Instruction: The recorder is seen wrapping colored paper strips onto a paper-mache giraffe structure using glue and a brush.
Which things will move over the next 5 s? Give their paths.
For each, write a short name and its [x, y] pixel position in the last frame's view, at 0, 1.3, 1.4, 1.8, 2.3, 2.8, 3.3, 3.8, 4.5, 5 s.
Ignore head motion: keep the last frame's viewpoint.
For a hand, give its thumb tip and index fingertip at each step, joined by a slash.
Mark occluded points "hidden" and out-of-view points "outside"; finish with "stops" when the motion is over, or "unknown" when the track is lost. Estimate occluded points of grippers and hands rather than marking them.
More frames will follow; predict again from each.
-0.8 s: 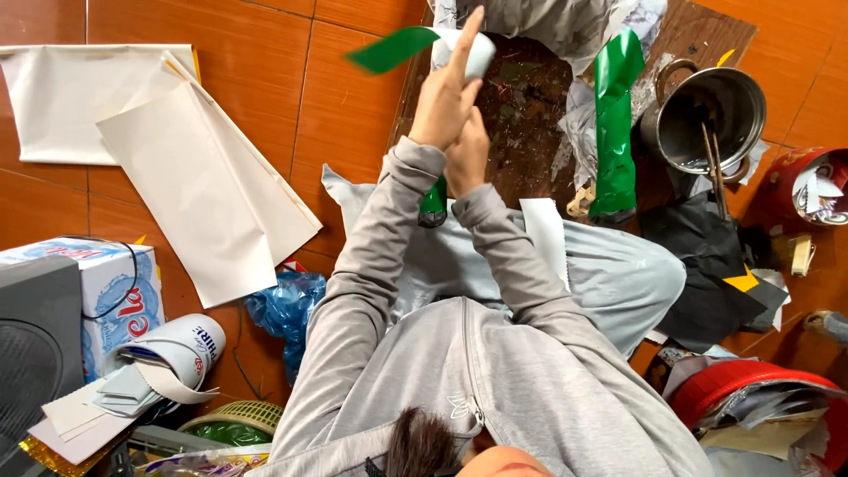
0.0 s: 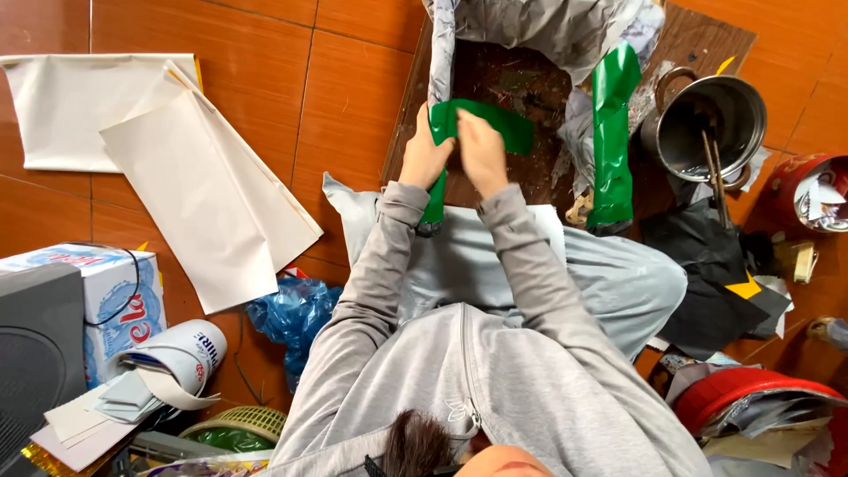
paper-mache giraffe: [530, 33] [529, 5] [530, 6] [538, 8] [534, 29] [533, 31] [527, 31] [516, 27] [498, 29] [516, 20]
green paper strip with white back: [477, 122] [461, 73] [446, 80] [408, 63] [445, 52] [449, 52] [444, 62] [418, 66] [405, 67] [438, 84]
wooden glue brush: [717, 175] [717, 175] [717, 175] [717, 175] [717, 175] [730, 177] [648, 167] [469, 106] [660, 109] [721, 200]
left hand: [448, 137]/[426, 102] [450, 86]/[421, 52] [447, 96]/[423, 68] [461, 119]/[423, 41] [439, 66]/[416, 14] [446, 61]/[449, 41] [444, 52]/[446, 33] [416, 78]/[413, 40] [408, 94]/[404, 35] [403, 53]/[404, 18]
right hand: [461, 118]/[460, 113] [457, 85]/[450, 103] [465, 82]/[450, 104] [435, 47]/[426, 50] [568, 125]/[568, 115] [726, 201]/[741, 180] [627, 205]/[626, 194] [510, 153]/[506, 128] [665, 165]/[674, 139] [437, 121]/[444, 127]

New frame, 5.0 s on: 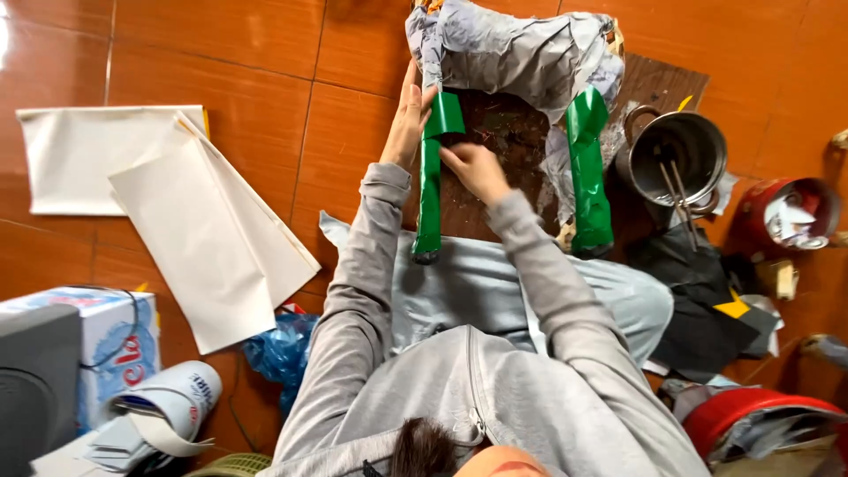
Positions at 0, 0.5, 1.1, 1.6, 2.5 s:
paper-mache giraffe: [510, 60] [506, 61] [524, 46] [545, 9] [466, 26]
green paper strip with white back: [444, 115] [436, 111] [438, 107] [470, 38] hidden
left hand: [415, 88]/[413, 62] [439, 116]/[419, 88] [432, 159]/[402, 130] [447, 135]/[436, 117] [516, 152]/[484, 105]
right hand: [443, 148]/[449, 154] [446, 122]/[447, 121] [441, 74]/[431, 80] [461, 113]/[466, 74] [561, 203]/[552, 197]

